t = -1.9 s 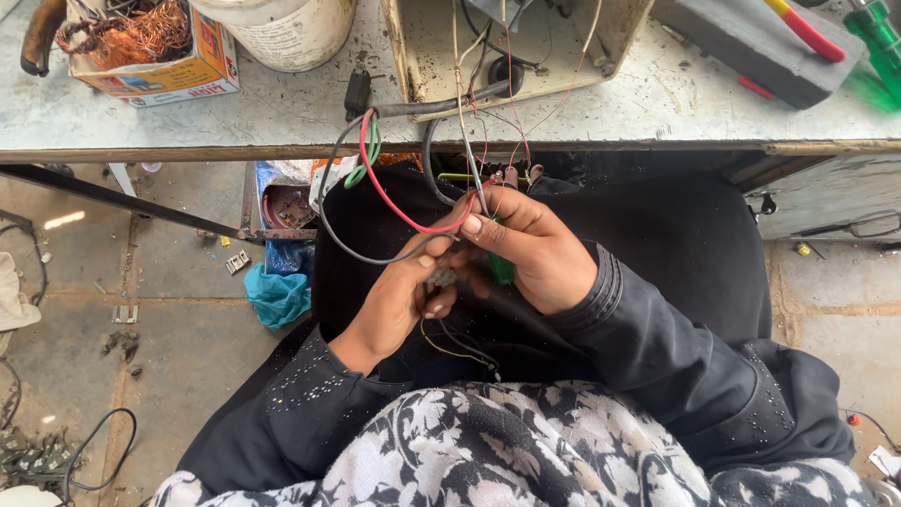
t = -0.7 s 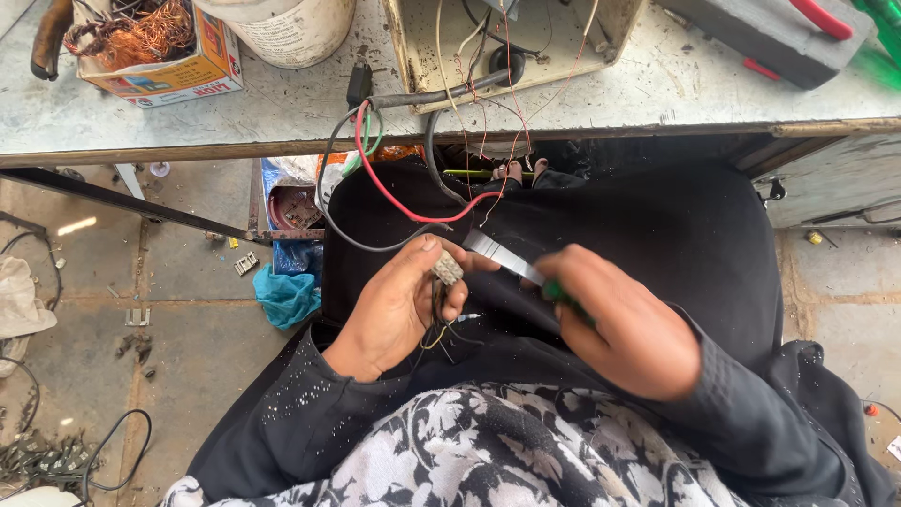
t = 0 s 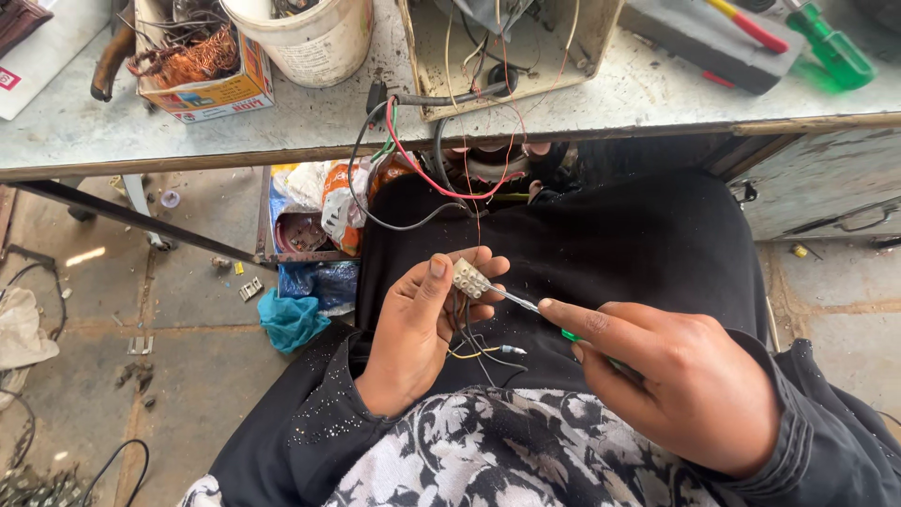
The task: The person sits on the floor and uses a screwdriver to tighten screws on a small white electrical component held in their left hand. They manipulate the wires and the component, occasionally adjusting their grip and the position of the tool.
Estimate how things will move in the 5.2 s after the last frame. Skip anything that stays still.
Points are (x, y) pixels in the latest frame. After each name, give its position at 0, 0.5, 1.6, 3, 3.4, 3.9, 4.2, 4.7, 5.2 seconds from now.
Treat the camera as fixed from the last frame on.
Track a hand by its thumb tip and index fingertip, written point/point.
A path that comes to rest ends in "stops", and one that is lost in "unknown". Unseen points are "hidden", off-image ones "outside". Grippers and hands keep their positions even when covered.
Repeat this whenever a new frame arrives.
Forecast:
green-handled screwdriver: (567, 328) (587, 330) (609, 292) (602, 310) (609, 309) (599, 312) (580, 334) (574, 341) (577, 322)
small white terminal block: (470, 279) (484, 275) (485, 281) (476, 284) (476, 287) (470, 312) (463, 303) (466, 312) (463, 311)
short black and yellow wires with small indicator lamp: (476, 348) (491, 342) (508, 313) (498, 318) (499, 320) (497, 345) (491, 343) (495, 343) (495, 334)
left hand: (437, 260)/(483, 254) (473, 286)/(494, 247) (486, 299)/(490, 262) (475, 302)/(474, 270) (476, 306)/(476, 269) (468, 324)/(468, 293) (456, 313)/(457, 288) (463, 333)/(460, 295) (464, 328)/(457, 299)
right hand: (590, 360)/(547, 304) (609, 357)/(569, 297) (638, 335)/(603, 280) (616, 345)/(606, 277) (634, 360)/(604, 299) (635, 358)/(598, 305) (597, 364)/(570, 310) (589, 362)/(564, 327) (604, 364)/(568, 315)

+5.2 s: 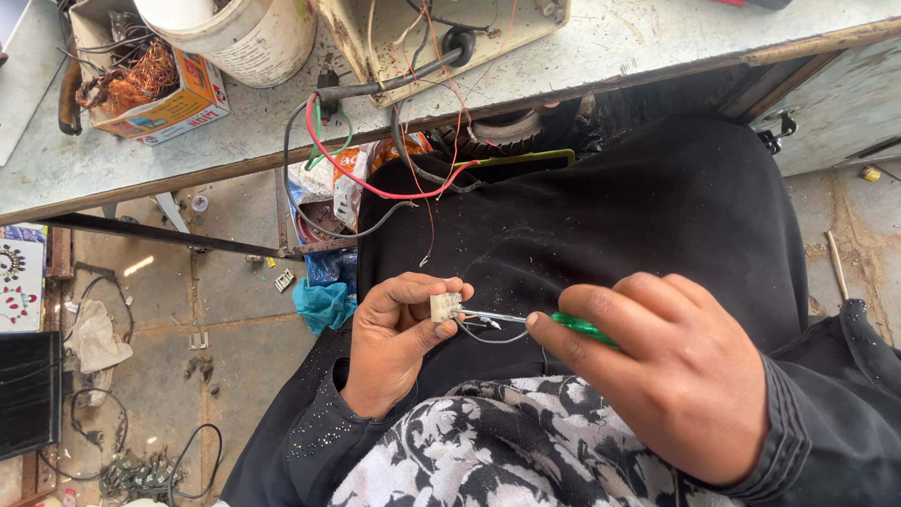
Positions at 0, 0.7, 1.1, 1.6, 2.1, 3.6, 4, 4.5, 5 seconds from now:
green-handled screwdriver: (552, 321) (549, 332) (534, 343) (527, 331) (564, 320) (546, 305) (543, 310) (548, 303) (556, 317)
right hand: (586, 365)/(539, 316) (586, 389)/(536, 325) (565, 392)/(543, 331) (566, 380)/(537, 313) (595, 365)/(545, 309) (570, 335)/(549, 269) (563, 345)/(550, 285) (556, 328)/(548, 272) (561, 358)/(532, 299)

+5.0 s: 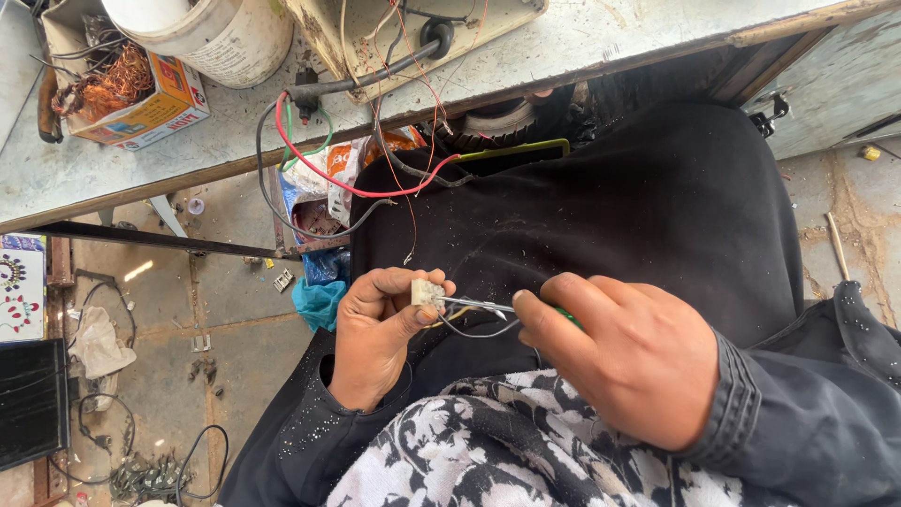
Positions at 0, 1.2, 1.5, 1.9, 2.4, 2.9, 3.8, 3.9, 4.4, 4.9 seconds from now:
green-handled screwdriver: (542, 313) (530, 316) (525, 330) (528, 332) (530, 330) (535, 328) (533, 316) (533, 314) (519, 325) (538, 326)
short black and yellow wires with small indicator lamp: (470, 318) (467, 346) (467, 341) (470, 332) (470, 328) (472, 323) (463, 334) stops
left hand: (429, 310)/(419, 281) (401, 310)/(411, 277) (402, 307)/(412, 273) (418, 316)/(418, 279) (420, 314)/(420, 278) (431, 323)/(426, 289) (428, 308)/(427, 276) stops
right hand: (548, 354)/(517, 295) (554, 354)/(522, 300) (550, 360)/(522, 316) (550, 355)/(525, 322) (546, 348)/(520, 319) (546, 345)/(522, 319) (567, 363)/(511, 303) (566, 354)/(512, 292) (556, 374)/(524, 320) (542, 351)/(559, 330)

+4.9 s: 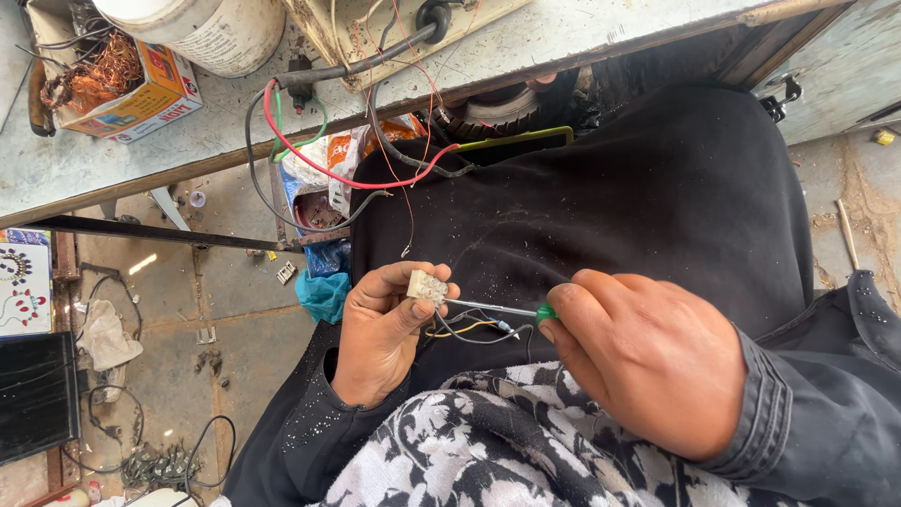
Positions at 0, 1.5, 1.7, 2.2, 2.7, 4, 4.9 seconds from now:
green-handled screwdriver: (541, 314) (522, 305) (523, 291) (511, 295) (526, 252) (432, 244) (578, 229)
small white terminal block: (428, 287) (426, 283) (425, 277) (490, 282) (507, 227) (412, 254) (421, 238)
short black and yellow wires with small indicator lamp: (469, 328) (470, 327) (476, 331) (495, 351) (500, 344) hidden hidden
left hand: (426, 300)/(426, 268) (424, 299)/(425, 267) (419, 287)/(425, 257) (475, 283)/(491, 276) (480, 301)/(500, 304) outside (469, 265)/(469, 230)
right hand: (545, 339)/(563, 318) (571, 339)/(527, 283) (562, 318)/(532, 283) (503, 312)/(466, 257) (526, 262)/(500, 218) (448, 265)/(390, 242) (554, 264)/(521, 196)

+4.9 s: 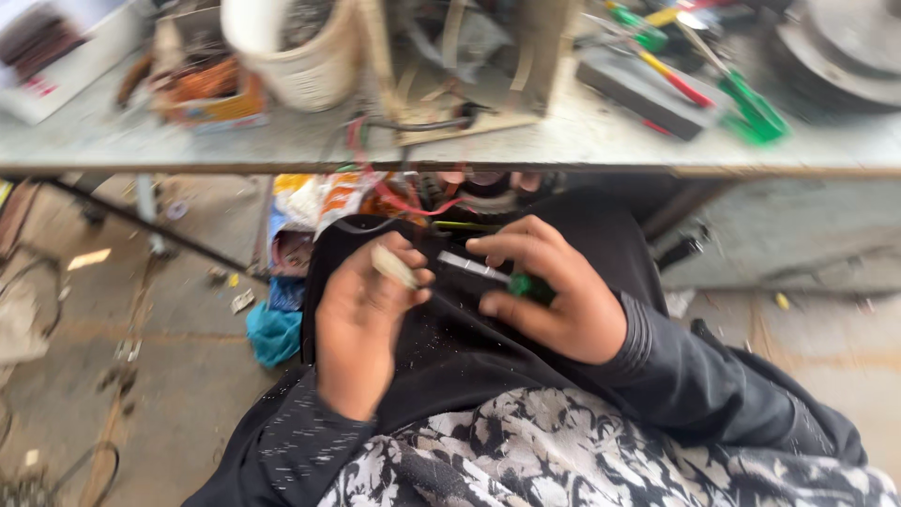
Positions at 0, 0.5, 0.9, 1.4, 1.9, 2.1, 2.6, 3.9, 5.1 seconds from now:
green-handled screwdriver: (510, 280) (569, 254) (571, 269) (555, 282) (544, 295) (547, 297) (550, 278) (551, 289) (550, 287)
small white terminal block: (394, 268) (506, 214) (481, 209) (463, 218) (458, 226) (466, 229) (475, 233) (479, 241) (484, 233)
left hand: (427, 296)/(432, 271) (488, 212)/(512, 186) (471, 203)/(487, 180) (453, 217)/(473, 182) (428, 197)/(475, 203) (443, 204)/(485, 207) (456, 206)/(483, 215) (463, 215)/(487, 222) (465, 209)/(501, 212)
right hand: (489, 305)/(475, 247) (571, 286)/(555, 220) (578, 296)/(564, 250) (564, 305)/(542, 264) (554, 319)/(528, 274) (555, 319)/(527, 274) (554, 297)/(543, 253) (550, 308)/(555, 267) (562, 313)/(552, 266)

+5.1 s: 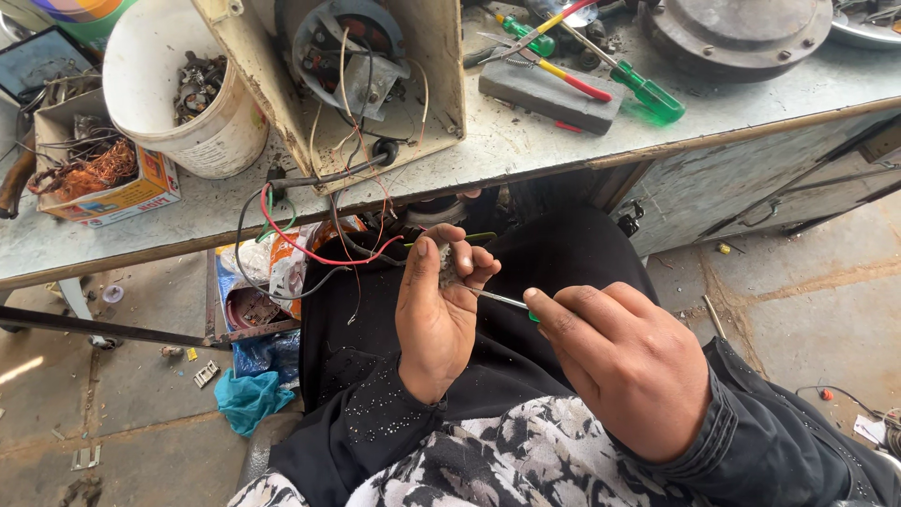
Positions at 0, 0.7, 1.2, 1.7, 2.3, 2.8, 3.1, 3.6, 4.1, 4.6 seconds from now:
green-handled screwdriver: (531, 311) (521, 328) (517, 333) (533, 318) (526, 332) (525, 327) (527, 329) (528, 315) (518, 314) (528, 316)
left hand: (420, 244)/(460, 237) (420, 240)/(455, 231) (417, 243)/(452, 233) (419, 248)/(457, 244) (405, 256)/(443, 250) (413, 261)/(452, 255) stops
right hand: (549, 336)/(528, 290) (533, 355)/(520, 308) (526, 365)/(516, 317) (554, 354)/(514, 315) (533, 352)/(525, 304) (538, 351)/(520, 302) (539, 354)/(524, 297) (540, 341)/(527, 288) (536, 346)/(521, 304) (530, 342)/(533, 300)

